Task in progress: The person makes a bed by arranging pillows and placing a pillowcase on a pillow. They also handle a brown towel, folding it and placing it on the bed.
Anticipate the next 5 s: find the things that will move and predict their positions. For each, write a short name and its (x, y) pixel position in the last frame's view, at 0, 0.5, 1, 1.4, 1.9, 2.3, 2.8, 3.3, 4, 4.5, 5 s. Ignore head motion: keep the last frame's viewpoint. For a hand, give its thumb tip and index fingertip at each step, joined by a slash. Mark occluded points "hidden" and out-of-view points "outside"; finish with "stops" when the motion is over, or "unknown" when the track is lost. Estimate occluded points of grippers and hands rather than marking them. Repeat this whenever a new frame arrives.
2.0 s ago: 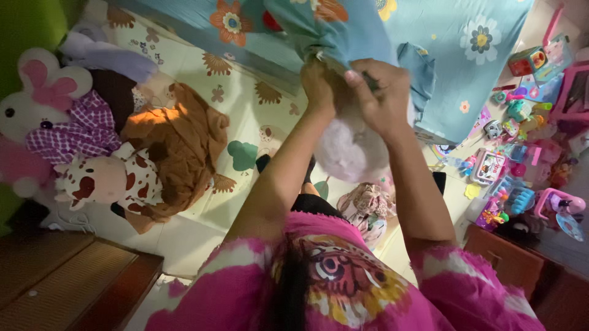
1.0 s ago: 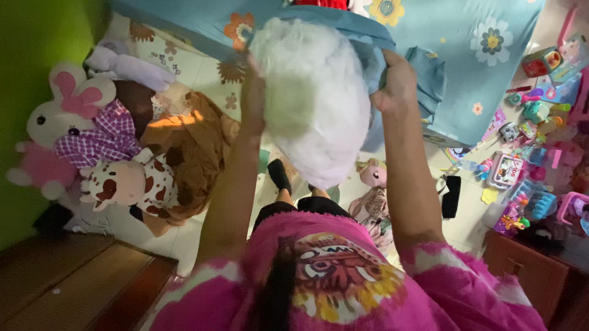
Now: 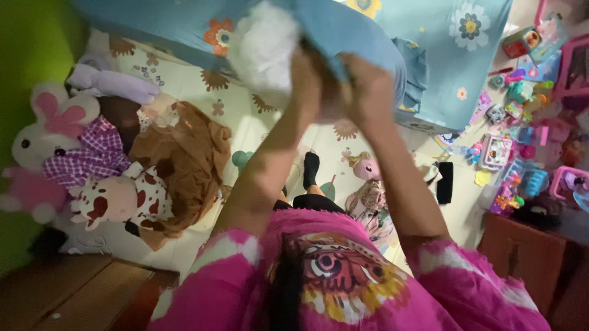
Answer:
white fluffy pillow: (267, 48) (297, 71) (274, 64) (310, 61) (328, 45) (347, 49) (344, 103) (355, 82) (310, 40) hidden hidden
blue floral pillowcase: (350, 41) (329, 26) (359, 104) (375, 100) (375, 87) (356, 97) (359, 125) (374, 79) (323, 57) (280, 51) (264, 10)
left hand: (331, 69)/(322, 57) (314, 18)/(299, 16) (327, 50)/(310, 43) (380, 94)/(375, 78) (351, 118)/(338, 113) (326, 100)/(314, 101) (273, 129)/(269, 116) (260, 57)/(255, 62) outside outside (211, 45)/(229, 56)
right hand: (346, 72)/(344, 55) (405, 61)/(410, 38) (357, 46)/(355, 31) (392, 49)/(389, 39) (430, 35)/(432, 23) (454, 41)/(457, 36) (432, 71)/(431, 58) (494, 52)/(499, 41) (444, 32)/(443, 27) (312, 91)/(328, 36) (266, 3)/outside

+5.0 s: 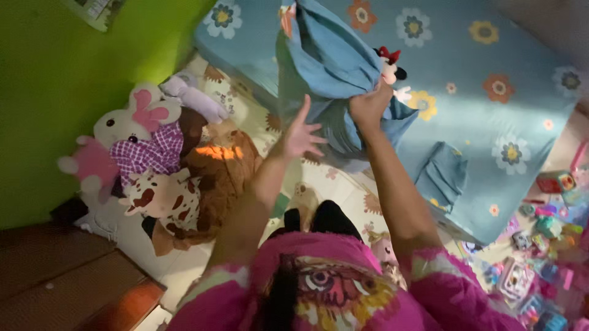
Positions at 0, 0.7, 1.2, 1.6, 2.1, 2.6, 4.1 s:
blue floral pillowcase: (333, 83) (306, 43) (306, 43) (306, 37) (313, 40) (290, 6) (273, 16)
left hand: (301, 98)/(304, 108) (257, 73)/(255, 75) (277, 45)/(270, 39) (291, 65)/(283, 49) (279, 44)/(273, 55) outside/(241, 4) (232, 55)/(222, 60)
right hand: (354, 83)/(361, 71) (300, 101)/(299, 85) (313, 49)/(322, 37) (303, 62)/(318, 50) (325, 64)/(327, 66) (308, 30)/(308, 35) (286, 38)/(295, 35)

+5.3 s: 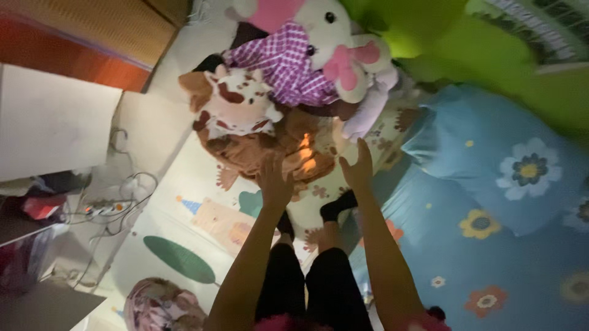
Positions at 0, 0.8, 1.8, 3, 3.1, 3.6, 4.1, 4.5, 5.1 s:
dark brown pillowcase: (318, 110) (318, 110) (326, 111) outside outside outside outside outside outside
purple checked cloth: (281, 66) (281, 66) (255, 51) (326, 159) stops
spotted cow plush: (239, 103) (208, 120) (224, 113) (224, 113) (224, 113) (224, 113) (224, 113) hidden hidden
left hand: (292, 173)/(280, 154) (297, 134)/(287, 115) (317, 90)/(299, 62) outside outside outside outside outside outside
right hand: (340, 158)/(359, 139) (325, 111)/(334, 108) (342, 103)/(346, 101) outside outside outside outside outside outside

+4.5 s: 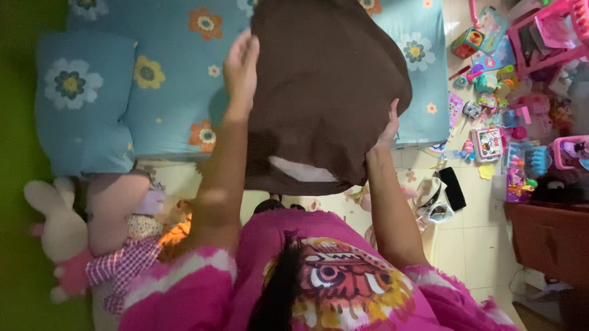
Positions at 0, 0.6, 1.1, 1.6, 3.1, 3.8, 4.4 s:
dark brown pillowcase: (322, 97) (366, 87) (339, 107) (338, 120) (332, 134) (347, 138) (362, 116)
light grey pillow: (302, 170) (323, 112) (358, 116) (347, 146) (354, 117) (379, 93) (408, 71)
left hand: (253, 44)/(249, 36) (313, 87)/(296, 84) (357, 82)/(345, 77) (355, 101)/(347, 95) (345, 93)/(335, 90) (322, 80)/(317, 84) (407, 112)/(411, 90)
right hand: (399, 100)/(377, 89) (436, 111)/(420, 94) (379, 121)/(383, 113) (352, 120)/(370, 94) (347, 121)/(349, 112) (387, 121)/(394, 110) (410, 93)/(421, 84)

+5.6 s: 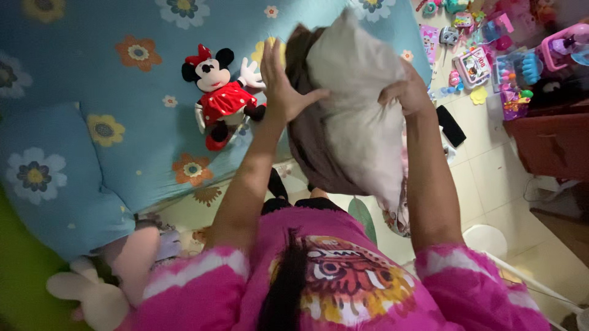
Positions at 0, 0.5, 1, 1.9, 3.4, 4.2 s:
dark brown pillowcase: (311, 129) (272, 115) (288, 133) (286, 127) (296, 112) (338, 143)
light grey pillow: (359, 106) (384, 72) (379, 60) (389, 65) (389, 139) (426, 176)
left hand: (322, 92)/(282, 50) (339, 102)/(340, 80) (332, 116)/(315, 87) (292, 122)/(288, 124) (371, 135)/(351, 111) (341, 139)/(336, 142)
right hand: (387, 95)/(383, 71) (367, 99)/(418, 54) (377, 72)/(407, 53) (401, 67)/(448, 46) (393, 98)/(403, 89) (435, 162)/(445, 158)

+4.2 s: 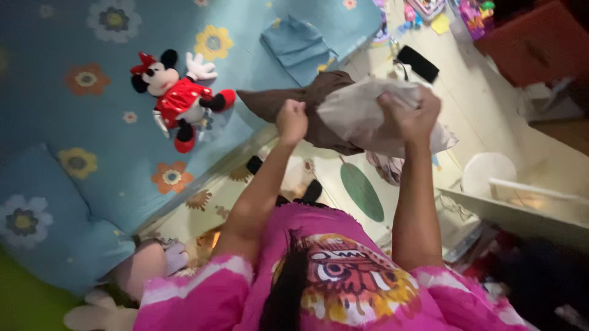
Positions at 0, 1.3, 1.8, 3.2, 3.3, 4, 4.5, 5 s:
dark brown pillowcase: (299, 109) (315, 93) (351, 68) (321, 111) (321, 111) (333, 88) (343, 68) (333, 75)
light grey pillow: (377, 115) (409, 145) (421, 151) (384, 142) (383, 144) (452, 129) (455, 124) (424, 115)
left hand: (301, 104)/(298, 108) (368, 113)/(356, 109) (381, 96)/(360, 80) (323, 79)/(321, 78) (310, 70)/(310, 73) (278, 92)/(276, 100) (327, 60)/(322, 70) (346, 100)/(341, 102)
right hand: (382, 98)/(391, 92) (372, 143)/(388, 115) (394, 114)/(397, 103) (378, 142)/(397, 118) (383, 142)/(407, 121) (486, 133)/(522, 129) (492, 135)/(518, 130) (404, 141)/(426, 132)

